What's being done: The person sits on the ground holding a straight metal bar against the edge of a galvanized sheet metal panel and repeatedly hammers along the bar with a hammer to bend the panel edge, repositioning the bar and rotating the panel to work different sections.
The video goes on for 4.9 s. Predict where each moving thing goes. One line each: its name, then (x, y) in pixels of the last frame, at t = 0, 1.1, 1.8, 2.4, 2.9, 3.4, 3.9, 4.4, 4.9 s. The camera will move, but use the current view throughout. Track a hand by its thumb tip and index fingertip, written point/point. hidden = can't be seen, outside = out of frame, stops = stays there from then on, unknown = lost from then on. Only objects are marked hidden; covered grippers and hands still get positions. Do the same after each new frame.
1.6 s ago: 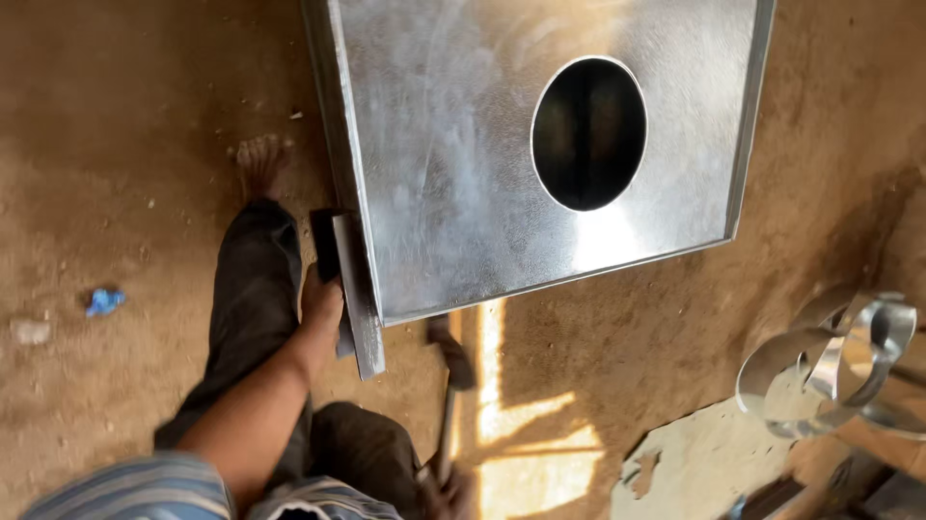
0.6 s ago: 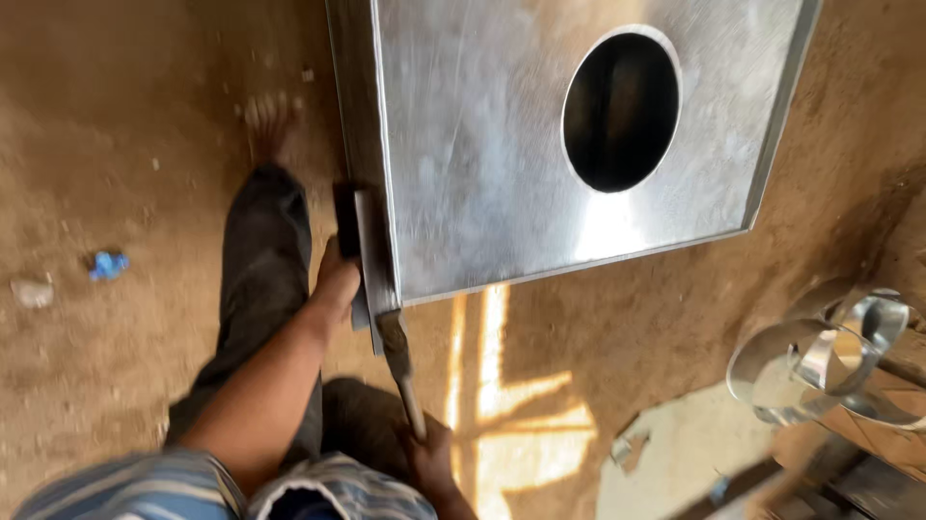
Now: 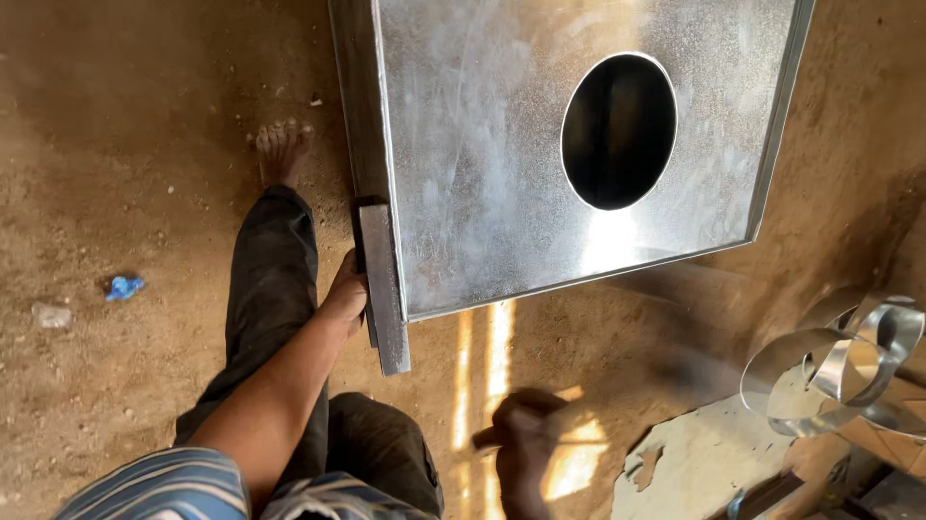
steel channel bar: (380, 285) (372, 227) (365, 176) (360, 134) (356, 100) (345, 64) (342, 48) (344, 15) outside
hammer with light wooden handle: (615, 397) hidden (757, 336) (559, 343) (409, 213) (419, 188) (481, 130) (598, 27) outside
left hand: (393, 265)/(387, 235) (372, 200)/(367, 174) (374, 148)/(359, 116) (365, 98)/(351, 71) (359, 67)/(350, 44) (352, 26)/(334, 7) (353, 17)/(338, 6) outside outside
right hand: (493, 407)/(494, 423) (418, 362)/(425, 379) (549, 303)/(550, 322) (459, 295)/(447, 298) (400, 255)/(410, 273) (409, 225)/(423, 240) (453, 183)/(462, 210) (518, 78)/(508, 111) outside/(585, 33)

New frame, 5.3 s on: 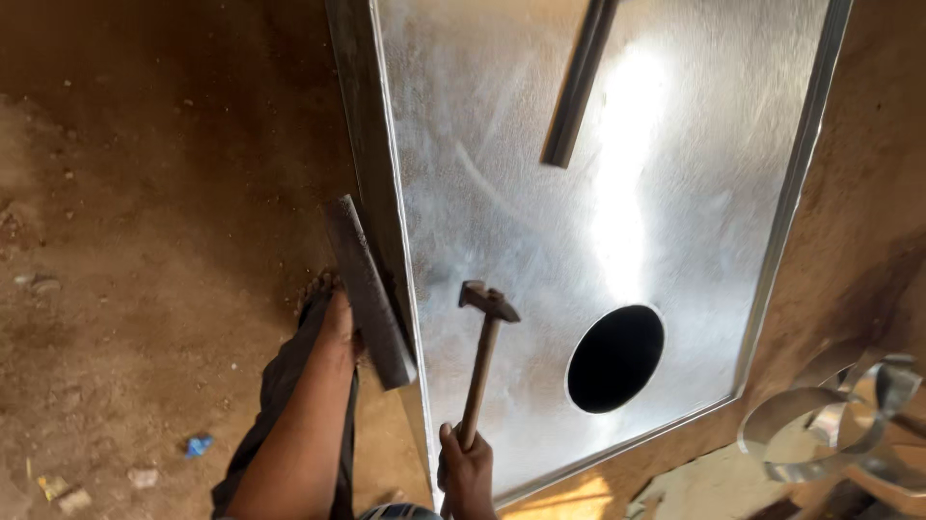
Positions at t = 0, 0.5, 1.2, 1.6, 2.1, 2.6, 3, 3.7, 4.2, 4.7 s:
steel channel bar: (368, 293) (420, 219) (394, 220) (391, 242) (404, 268) (401, 244) (371, 259) (374, 237) (371, 204) (365, 172)
hammer with light wooden handle: (480, 368) (487, 164) (459, 175) (452, 201) (463, 228) (472, 182) (428, 359) (504, 318) (648, 328) (762, 402)
left hand: (365, 260)/(378, 251) (416, 251)/(385, 267) (385, 257)/(370, 271) (386, 267)/(365, 276) (398, 289)/(384, 302) (395, 262)/(372, 255) (385, 255)/(388, 228) (386, 230)/(385, 209) (381, 199)/(376, 175) (375, 170)/(370, 141)
right hand: (437, 424)/(442, 445) (472, 217)/(465, 241) (458, 224)/(453, 252) (455, 241)/(451, 261) (465, 257)/(459, 278) (464, 239)/(467, 244) (403, 404)/(407, 421) (468, 379)/(469, 402) (537, 371)/(513, 369) (515, 339)/(502, 339)

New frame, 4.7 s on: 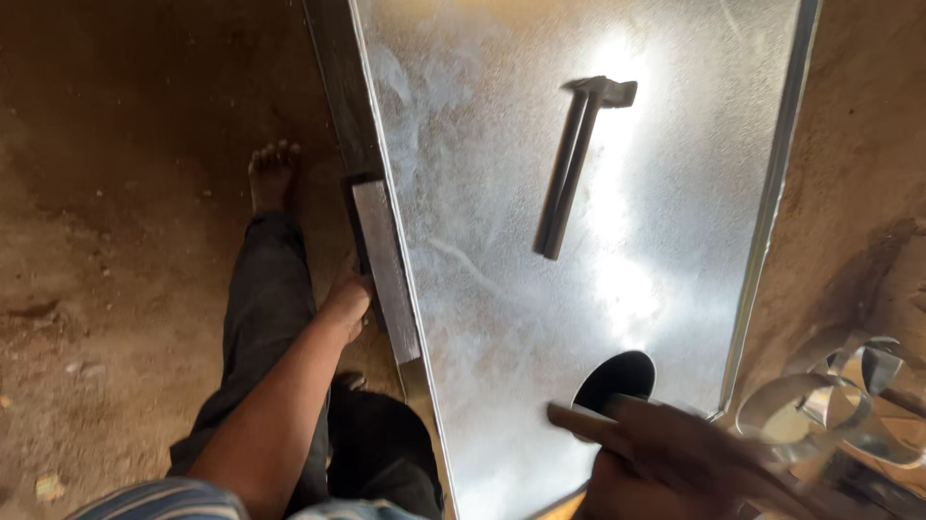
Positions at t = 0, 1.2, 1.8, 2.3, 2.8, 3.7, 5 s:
steel channel bar: (383, 269) (364, 187) (355, 161) (347, 121) (336, 74) (316, 21) outside
hammer with light wooden handle: (738, 477) (726, 292) (782, 348) (632, 329) (441, 176) (396, 108) outside
left hand: (392, 269)/(385, 237) (376, 183)/(356, 147) (369, 167)/(351, 124) (359, 124)/(345, 86) (348, 83)/(331, 43) (332, 32)/outside outside
right hand: (528, 417)/(516, 415) (569, 302)/(553, 303) (554, 301)/(554, 303) (500, 248)/(497, 262) (441, 190)/(428, 217) (409, 145)/(410, 155) outside

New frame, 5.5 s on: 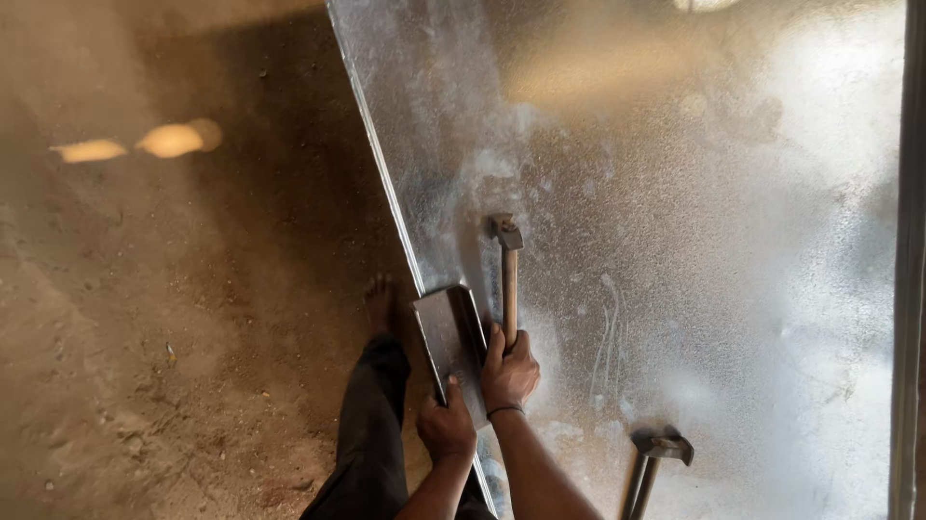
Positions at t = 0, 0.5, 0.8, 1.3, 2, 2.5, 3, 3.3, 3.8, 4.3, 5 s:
steel channel bar: (453, 351) (465, 375) (470, 377) (469, 351) (450, 349) (447, 341) (442, 324) (438, 308) (432, 285) (426, 264) (412, 224)
hammer with light wooden handle: (509, 292) (521, 327) (528, 327) (522, 299) outside outside outside (630, 415) outside outside (547, 286)
left hand: (452, 380)/(447, 397) (470, 415)/(458, 417) (477, 427)/(468, 411) (474, 378)/(451, 372) (461, 353)/(465, 340) (457, 341)/(458, 325) (447, 318)/(445, 299) (444, 310)/(437, 281) (438, 291)/(430, 257) (425, 261)/(426, 237) (417, 235)/(406, 200)
right hand: (498, 328)/(506, 346) (508, 349)/(515, 369) (511, 351)/(517, 371) (514, 338)/(522, 348) outside/(611, 516) (596, 512)/(567, 503) (555, 496)/(562, 495) (533, 444)/(535, 451) (537, 441)/(534, 443) (536, 432)/(534, 432) (495, 346)/(499, 364)

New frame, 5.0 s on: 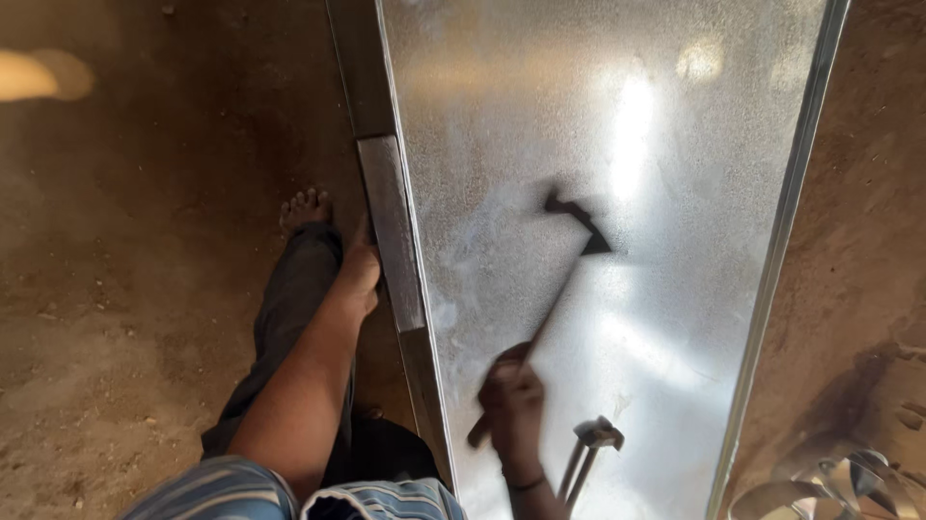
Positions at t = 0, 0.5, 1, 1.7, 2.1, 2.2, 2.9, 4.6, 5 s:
steel channel bar: (389, 233) (386, 214) (379, 194) (369, 166) (369, 152) (368, 152) (388, 129) hidden (402, 121)
hammer with light wooden handle: (550, 315) (743, 361) (804, 387) (447, 279) (433, 253) (494, 213) (473, 172) (464, 93) (475, 83)
left hand: (399, 247)/(380, 204) (394, 207)/(373, 180) (393, 195)/(383, 162) (384, 180)/(360, 140) (384, 169)/(358, 130) (379, 166)/(346, 133) (380, 135)/(354, 131) unknown
right hand: (501, 375)/(498, 390) (533, 371)/(527, 377) (671, 359)/(627, 354) (434, 306)/(437, 328) (434, 289)/(442, 309) (459, 269)/(464, 286) (457, 216)/(464, 244) (456, 117)/(459, 149) (464, 128)/(464, 157)

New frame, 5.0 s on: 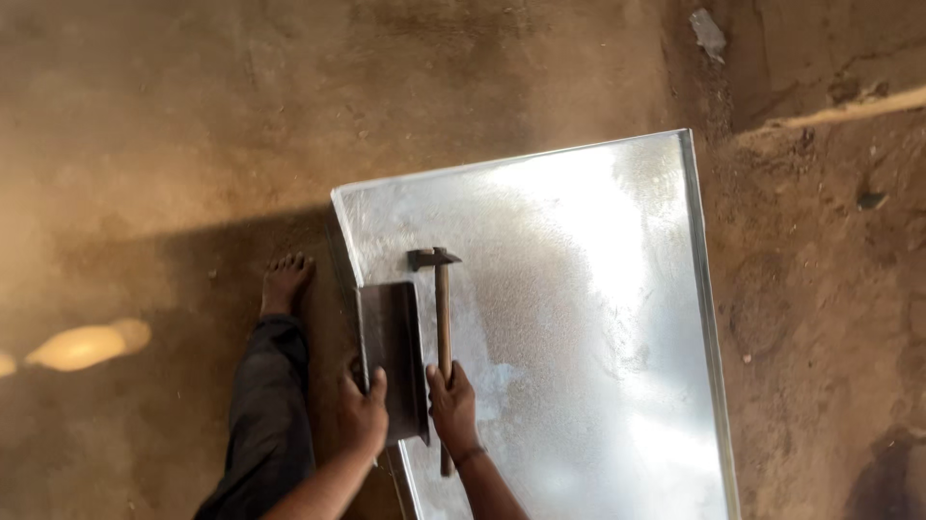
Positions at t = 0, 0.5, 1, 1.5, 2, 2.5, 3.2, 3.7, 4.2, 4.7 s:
steel channel bar: (392, 358) (371, 357) (368, 344) (361, 320) (357, 305) (350, 283) (344, 251) (342, 241) stops
hammer with light wooden handle: (443, 332) (630, 366) (664, 403) (728, 431) (686, 447) (626, 431) (468, 280) (597, 251) (658, 308) (545, 358)
left hand: (379, 367)/(356, 358) (375, 346)/(372, 336) (372, 335)/(371, 318) (365, 322)/(352, 294) (364, 307)/(351, 279) (352, 281)/(345, 253) (344, 253)/(331, 226) (347, 243)/(334, 218) (348, 240)/(330, 214) (348, 247)/(330, 216)
right hand: (438, 369)/(441, 385) (535, 437)/(529, 437) (518, 452)/(512, 458) (575, 428)/(555, 425) (531, 415)/(524, 414) (495, 392)/(499, 392) (443, 343)/(451, 361) (461, 318)/(463, 339) (427, 328)/(448, 328) (412, 313)/(415, 331)

